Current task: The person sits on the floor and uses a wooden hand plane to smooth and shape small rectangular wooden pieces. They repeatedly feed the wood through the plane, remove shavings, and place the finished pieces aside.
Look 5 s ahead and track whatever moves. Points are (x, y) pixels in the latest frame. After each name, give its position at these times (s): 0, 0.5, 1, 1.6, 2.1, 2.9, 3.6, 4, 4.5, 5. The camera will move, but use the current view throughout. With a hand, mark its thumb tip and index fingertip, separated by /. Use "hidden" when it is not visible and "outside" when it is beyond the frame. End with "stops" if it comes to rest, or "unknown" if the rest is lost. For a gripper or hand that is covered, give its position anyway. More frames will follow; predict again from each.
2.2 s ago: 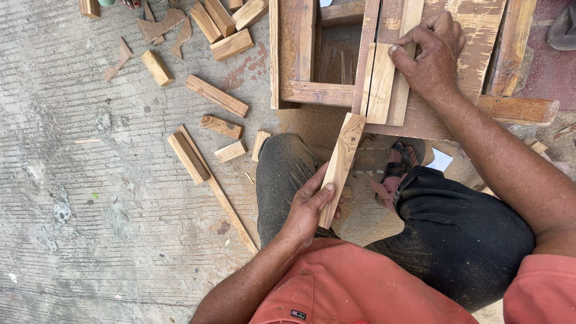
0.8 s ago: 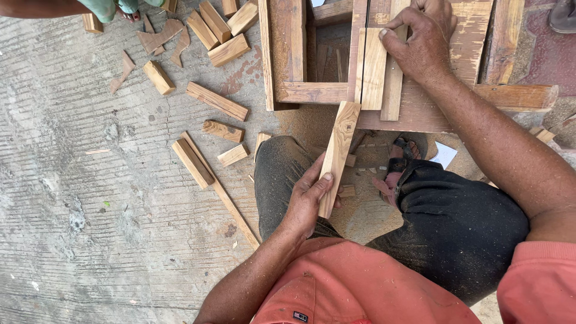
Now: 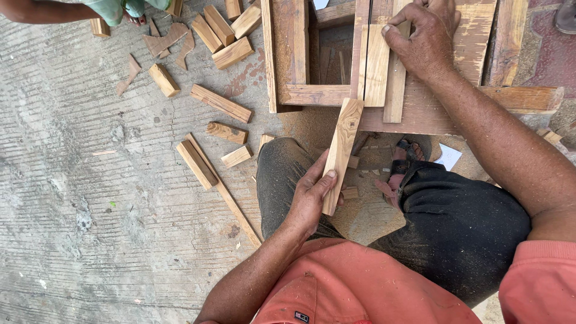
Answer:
long knotty wooden push stick: (341, 156) (341, 153) (341, 147) (343, 143) (344, 140) (347, 128) (349, 116) (349, 108) (383, 110) (401, 90)
pale rectangular wooden block: (374, 65) (375, 62) (374, 56) (374, 51) (377, 48) (380, 39) (382, 26) (385, 22) (391, 20) (402, 7)
left hand: (333, 172)/(332, 151) (333, 170)/(331, 148) (334, 165)/(330, 144) (335, 161)/(331, 140) (337, 158)/(332, 136) (340, 147)/(333, 126) (341, 133)/(336, 114) (341, 126)/(338, 107) (376, 136)/(360, 114) (401, 118)/(377, 96)
right hand: (394, 35)/(397, 35) (391, 31)/(396, 29) (391, 26)/(395, 23) (391, 25)/(396, 17) (392, 31)/(407, 3) (392, 32)/(410, 3) (394, 24)/(405, 2) (397, 16)/outside (408, 17)/(412, 3) outside

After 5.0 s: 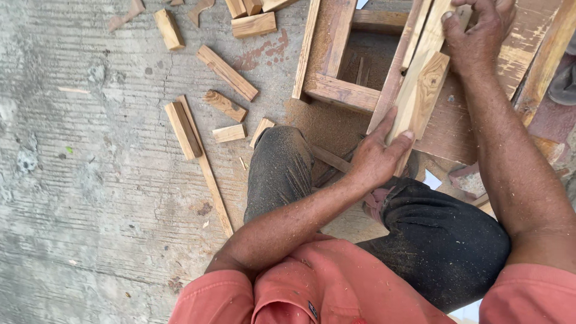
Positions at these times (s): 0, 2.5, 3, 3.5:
long knotty wooden push stick: (417, 110) (441, 69) (446, 59) (328, 145)
pale rectangular wooden block: (432, 31) hidden outside outside
left hand: (412, 136)/(390, 110) (444, 108)/(418, 75) (450, 98)/(423, 64) (319, 183)/(310, 140)

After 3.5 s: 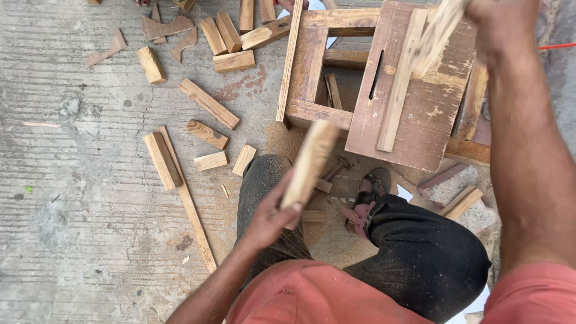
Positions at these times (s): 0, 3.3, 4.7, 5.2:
long knotty wooden push stick: (309, 169) hidden (243, 199) (243, 199)
pale rectangular wooden block: (439, 31) hidden hidden (201, 161)
small light wooden block: (211, 161) (211, 161) (216, 149) (225, 142)
left hand: (303, 206)/(292, 165) (230, 112)/(212, 97) (230, 150)/(228, 145) (184, 168)/(170, 165)
right hand: (479, 9)/outside (387, 160)/(383, 140) (427, 155)/(427, 134) (427, 153)/(430, 140)

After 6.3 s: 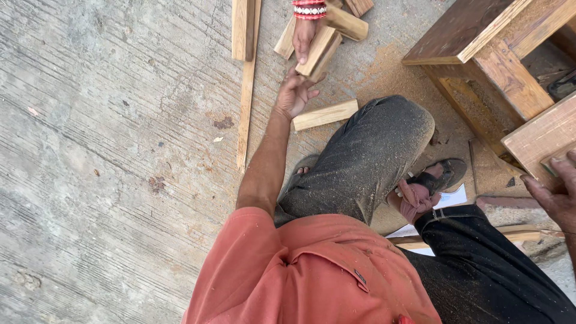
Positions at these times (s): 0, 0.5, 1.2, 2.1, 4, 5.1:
long knotty wooden push stick: (326, 115) (326, 115) (326, 115) (326, 115) (326, 114) (446, 163)
wide grained wooden block: (319, 52) (322, 32) (392, 86) (523, 134) (541, 147) (549, 131)
left hand: (307, 75)/(306, 51) (294, 45)/(317, 44) (369, 114)/(374, 76) (446, 145)/(461, 105) (305, 125)/(302, 108) (387, 178)/(399, 145)
right hand: (524, 180)/(550, 163) (519, 172)/(539, 157) (513, 176)/(538, 159) (489, 167)/(520, 148) (497, 181)/(527, 164) (481, 161)/(515, 135)

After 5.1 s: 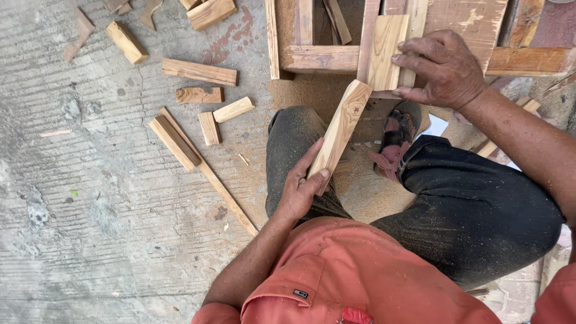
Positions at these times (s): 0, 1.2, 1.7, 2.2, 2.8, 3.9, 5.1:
long knotty wooden push stick: (340, 135) (343, 127) (343, 123) (344, 118) (345, 114) (346, 111) (351, 70)
wide grained wooden block: (388, 52) (385, 44) (379, 37) (376, 31) (377, 27) (380, 25) (380, 30)
left hand: (326, 172)/(319, 141) (330, 163)/(319, 136) (329, 156)/(318, 129) (326, 153)/(315, 126) (326, 150)/(314, 123) (324, 147)/(312, 121) (321, 104)/(312, 72)
right hand: (400, 93)/(397, 60) (399, 87)/(401, 51) (394, 80)/(395, 44) (390, 75)/(393, 39) (392, 71)/(392, 33) (395, 69)/(394, 30) (393, 72)/(396, 38)

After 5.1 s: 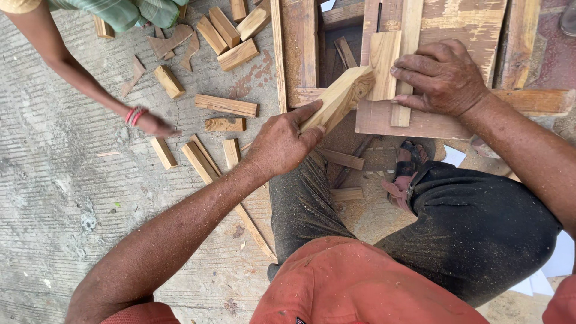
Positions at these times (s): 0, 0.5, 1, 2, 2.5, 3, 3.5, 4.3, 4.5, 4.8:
long knotty wooden push stick: (335, 103) (337, 101) (338, 97) (337, 84) (339, 78) (342, 76) (345, 73) (352, 68) (352, 66) (354, 62)
wide grained wooden block: (384, 65) (387, 64) (388, 59) (383, 47) (385, 44) (389, 41) (394, 39) (400, 32) (400, 30) (402, 25)
left hand: (322, 130)/(316, 103) (323, 130)/(317, 102) (324, 127)/(319, 97) (323, 112)/(316, 85) (323, 109)/(315, 80) (326, 107)/(319, 77) (329, 105)/(321, 77) (336, 98)/(326, 72) (336, 96)/(327, 71) (339, 92)/(329, 64)
right hand: (399, 102)/(399, 72) (402, 103)/(401, 72) (402, 98)/(402, 67) (399, 88)/(401, 57) (399, 83)/(403, 55) (406, 82)/(408, 53) (408, 80)/(411, 50) (415, 72)/(418, 43) (416, 69)/(420, 42) (420, 67)/(423, 40)

